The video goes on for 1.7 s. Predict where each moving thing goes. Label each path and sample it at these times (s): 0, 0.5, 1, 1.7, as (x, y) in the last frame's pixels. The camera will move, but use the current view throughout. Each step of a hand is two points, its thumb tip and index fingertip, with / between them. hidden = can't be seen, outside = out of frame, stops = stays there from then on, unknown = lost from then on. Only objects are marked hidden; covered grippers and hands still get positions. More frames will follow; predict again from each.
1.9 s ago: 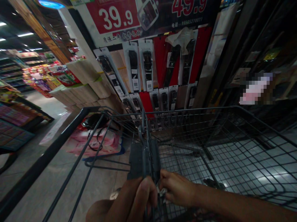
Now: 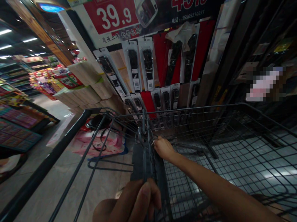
crumpled white wipe: (154, 143) (153, 133) (155, 143) (163, 189)
right hand: (157, 145)/(155, 147) (155, 135)/(153, 138) (158, 148)/(155, 151) (163, 194)/(163, 200)

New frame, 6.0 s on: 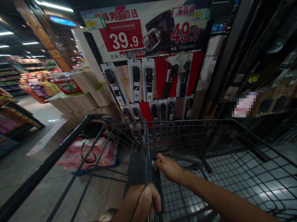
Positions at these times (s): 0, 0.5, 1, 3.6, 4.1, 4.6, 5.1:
crumpled white wipe: (155, 163) (152, 155) hidden (163, 178) (162, 178) outside outside
dark wire shopping cart with folding seat: hidden hidden (178, 172) hidden hidden hidden outside
right hand: (160, 167)/(156, 170) (159, 157)/(154, 157) (163, 196)/(158, 197) (171, 190)/(151, 184) (171, 185)/(152, 180) outside outside

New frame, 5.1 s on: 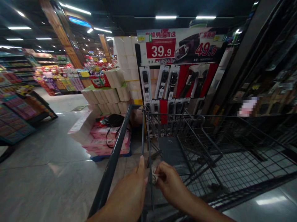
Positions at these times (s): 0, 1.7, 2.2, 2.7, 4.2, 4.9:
crumpled white wipe: (155, 177) (145, 159) (145, 149) (147, 180) (149, 172) (142, 155)
dark wire shopping cart with folding seat: (193, 163) (183, 151) (183, 151) (183, 157) (185, 159) (176, 154)
right hand: (159, 179)/(156, 181) (152, 160)/(143, 160) (151, 150)/(144, 151) (157, 179)/(148, 180) (158, 184)/(146, 184) (145, 163)/(139, 156)

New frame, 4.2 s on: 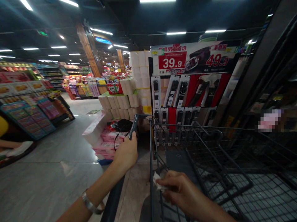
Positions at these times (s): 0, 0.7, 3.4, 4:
crumpled white wipe: (158, 181) (151, 162) (153, 192) (151, 153)
dark wire shopping cart with folding seat: (197, 173) (187, 165) (196, 176) (196, 171)
left hand: (131, 146)/(134, 133) (130, 151)/(133, 137) (139, 151)/(139, 144) (136, 151)/(140, 147)
right hand: (167, 197)/(154, 195) (154, 171)/(148, 163) (165, 214)/(151, 210) (158, 160)/(148, 156)

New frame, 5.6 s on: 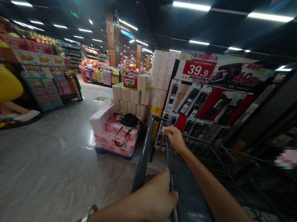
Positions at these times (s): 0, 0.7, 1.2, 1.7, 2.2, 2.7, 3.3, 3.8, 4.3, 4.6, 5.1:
crumpled white wipe: (164, 130) (164, 132) (166, 146) (176, 168) (175, 171) (173, 157) (170, 147) (175, 172) outside outside outside
dark wire shopping cart with folding seat: hidden (210, 200) (217, 197) (219, 195) (217, 194) (214, 192) (216, 194) (230, 208) (238, 220) (237, 218) (232, 211)
right hand: (165, 131)/(161, 131) (165, 133)/(161, 135) (166, 148)/(162, 149) (178, 168)/(174, 169) (176, 175)/(171, 173) (174, 154)/(170, 153) (172, 145)/(167, 144) (178, 175)/(172, 173) outside outside outside

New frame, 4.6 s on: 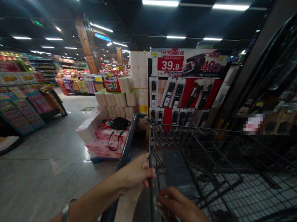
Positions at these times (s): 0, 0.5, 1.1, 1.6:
crumpled white wipe: (160, 207) (159, 191) (155, 159) (156, 165)
dark wire shopping cart with folding seat: (195, 173) (191, 169) (188, 166) (194, 172)
left hand: (159, 173)/(160, 164) (160, 174)/(161, 165) (154, 175)/(160, 162) (154, 168)/(156, 165)
right hand: (166, 218)/(151, 204) (165, 192)/(153, 190) (160, 159)/(153, 158) (164, 168)/(158, 168)

